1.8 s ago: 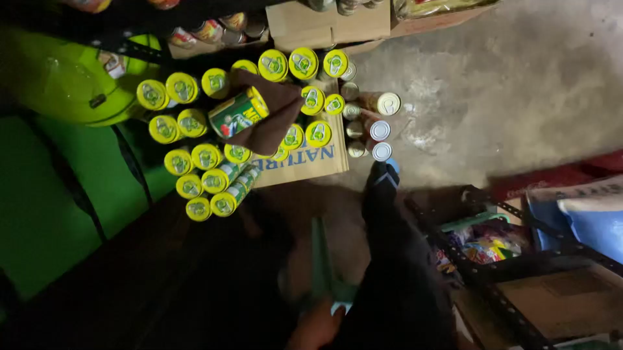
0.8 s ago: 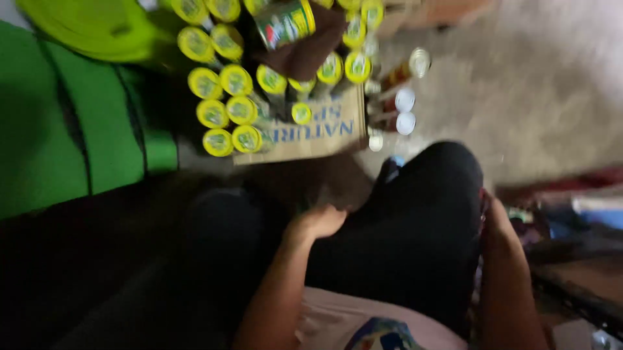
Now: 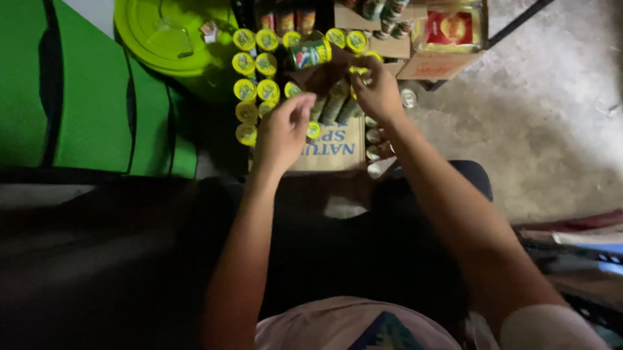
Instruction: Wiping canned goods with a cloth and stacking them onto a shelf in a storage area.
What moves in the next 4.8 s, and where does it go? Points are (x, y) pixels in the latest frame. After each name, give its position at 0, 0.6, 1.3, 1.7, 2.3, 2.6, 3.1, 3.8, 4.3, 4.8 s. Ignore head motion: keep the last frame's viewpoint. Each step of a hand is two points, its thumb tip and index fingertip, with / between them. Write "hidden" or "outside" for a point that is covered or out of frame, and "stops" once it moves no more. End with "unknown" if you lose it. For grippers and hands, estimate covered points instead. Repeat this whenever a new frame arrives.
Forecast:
brown cloth: (329, 70) (332, 69) (319, 132) (340, 143) (344, 137) (324, 148) (322, 166) (353, 142) (379, 147) (355, 158)
green sardine can with yellow lid: (311, 52) (311, 45) hidden hidden hidden hidden hidden (337, 162) (324, 140) (321, 144)
left hand: (311, 111)/(314, 98) (321, 63)/(312, 21) (305, 134)/(328, 124) (328, 143)/(344, 129) (314, 135)/(344, 123) (309, 128)/(334, 115) (308, 136)/(334, 125) (314, 135)/(345, 131) (304, 134)/(322, 126) (320, 143)/(335, 138)
right hand: (357, 74)/(357, 62) (332, 63)/(343, 50) (332, 166)/(342, 159) (349, 188)/(333, 146) (346, 173)/(337, 132) (332, 185)/(319, 148) (323, 193)/(317, 157) (349, 169)/(353, 130) (370, 148)/(383, 128) (354, 169)/(351, 147)

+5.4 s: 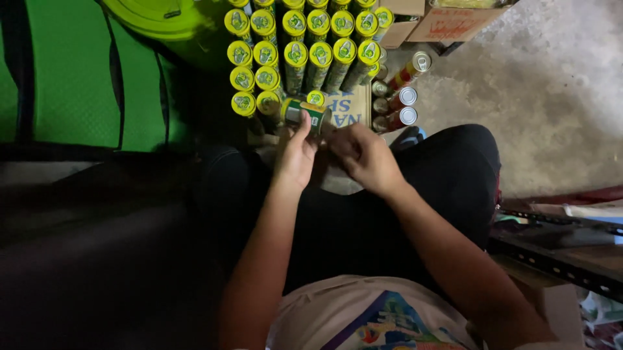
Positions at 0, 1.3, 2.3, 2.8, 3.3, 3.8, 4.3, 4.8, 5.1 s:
brown cloth: (344, 146) (339, 149) (318, 42) stops
green sardine can with yellow lid: (304, 116) (315, 130) (289, 112) (329, 94) outside hidden hidden hidden hidden
left hand: (305, 115)/(308, 105) (322, 144)/(329, 111) (298, 120)/(278, 96) (332, 129)/(315, 87) outside unknown
right hand: (339, 149)/(339, 133) (348, 146)/(356, 140) (371, 85)/(384, 72) (335, 119)/(340, 90) outside unknown

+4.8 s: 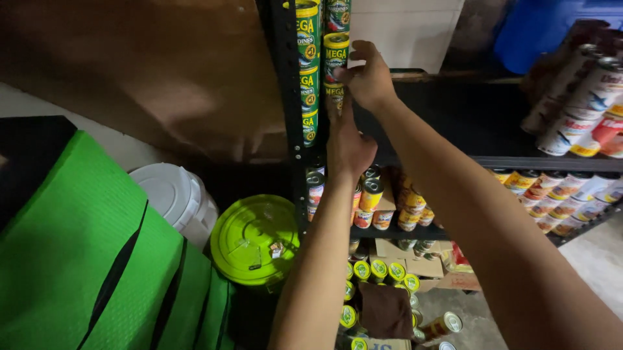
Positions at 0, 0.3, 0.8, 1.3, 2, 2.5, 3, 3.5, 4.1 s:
brown cloth: (385, 309) (385, 309) (385, 309) (358, 288) (357, 346) (375, 349) (395, 327) (391, 314) (357, 338)
green sardine can with yellow lid: (359, 344) (359, 344) (359, 344) (359, 344) (359, 344) (359, 344) (351, 317) (371, 330) outside
left hand: (363, 132)/(345, 85) (356, 204)/(360, 167) outside/(366, 341) outside (355, 343)/(372, 337) (369, 343)/(389, 349) (366, 325)/(338, 311) (378, 339)/(369, 336) (348, 336)/(363, 332)
right hand: (339, 70)/(353, 46) (387, 119)/(398, 102) (380, 287)/(398, 274) (377, 271)/(392, 266) outside/(371, 325) (379, 348)/(384, 334) (416, 323)/(397, 328) (404, 317)/(392, 315) outside/(365, 343)

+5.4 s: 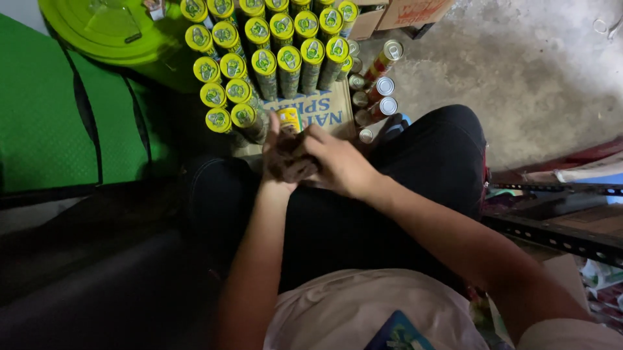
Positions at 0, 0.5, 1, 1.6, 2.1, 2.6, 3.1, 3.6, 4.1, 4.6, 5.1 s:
brown cloth: (292, 157) (291, 151) (305, 141) (317, 94) (319, 95) (316, 104) (308, 113) (300, 125) (350, 101) (320, 133) (326, 121)
green sardine can with yellow lid: (289, 124) (296, 123) (298, 132) (307, 135) (304, 133) (301, 135) (297, 138) (293, 144) (295, 120) (293, 116) (296, 114)
left hand: (272, 115)/(304, 117) (279, 121)/(302, 118) (281, 124)/(303, 122) (288, 117)/(309, 113) (283, 116)/(306, 109) (276, 114)/(302, 108) (271, 110)/(301, 112) (268, 111)/(299, 112) (269, 112)/(297, 101) (274, 113)/(296, 103) (282, 115)/(298, 105)
right hand: (304, 172)/(307, 147) (299, 166)/(307, 145) (304, 159)/(310, 134) (311, 119)/(328, 97) (313, 115)/(333, 97) (312, 118)/(333, 104) (312, 127)/(328, 107) (311, 138)/(323, 118) (347, 99)/(352, 83) (322, 148)/(333, 134) (320, 136)/(315, 114)

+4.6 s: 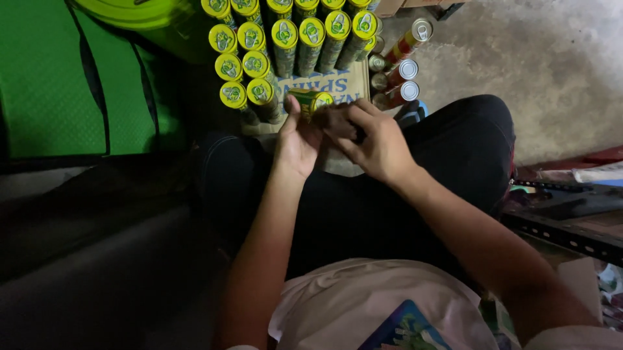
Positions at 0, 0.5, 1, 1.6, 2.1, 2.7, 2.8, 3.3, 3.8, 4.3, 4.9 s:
brown cloth: (338, 122) (348, 109) (351, 123) (355, 100) (340, 114) (350, 105) (339, 108) (297, 140) (305, 137) (312, 111) (275, 86)
green sardine can with yellow lid: (310, 104) (312, 102) (306, 100) (314, 102) (313, 104) (327, 107) (328, 108) (327, 107) (326, 108) (324, 109) (315, 95)
left hand: (290, 100)/(313, 90) (298, 102)/(314, 94) (295, 101)/(308, 82) (303, 102)/(313, 86) (302, 101)/(316, 88) (340, 121)/(325, 87) (341, 121)/(326, 87) (338, 121)/(326, 88) (345, 126)/(330, 91) (331, 118)/(320, 88) (312, 105)/(303, 90)
right hand: (338, 138)/(351, 125) (338, 125)/(335, 102) (335, 113)/(340, 118) (347, 113)/(363, 104) (341, 120)/(353, 111) (394, 84)/(384, 74) (380, 93)/(381, 82) (336, 142)/(329, 116) (356, 135)/(337, 106) (359, 116)/(351, 98) (319, 8)/outside

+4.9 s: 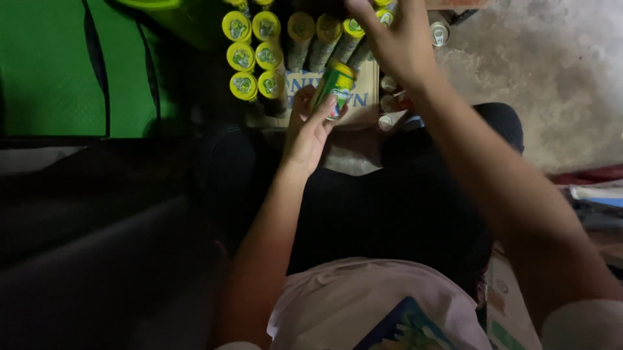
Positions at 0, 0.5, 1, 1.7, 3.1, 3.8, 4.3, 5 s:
brown cloth: (337, 59) outside outside outside outside outside (367, 86) (340, 70)
green sardine can with yellow lid: (334, 91) (346, 80) outside hidden hidden hidden hidden hidden
green sardine can with yellow lid: (271, 85) (271, 85) hidden hidden hidden (256, 102) (296, 109) (324, 117)
left hand: (330, 100)/(321, 85) (336, 106)/(328, 86) outside unknown
right hand: (349, 5)/outside (356, 104)/(351, 81) outside unknown

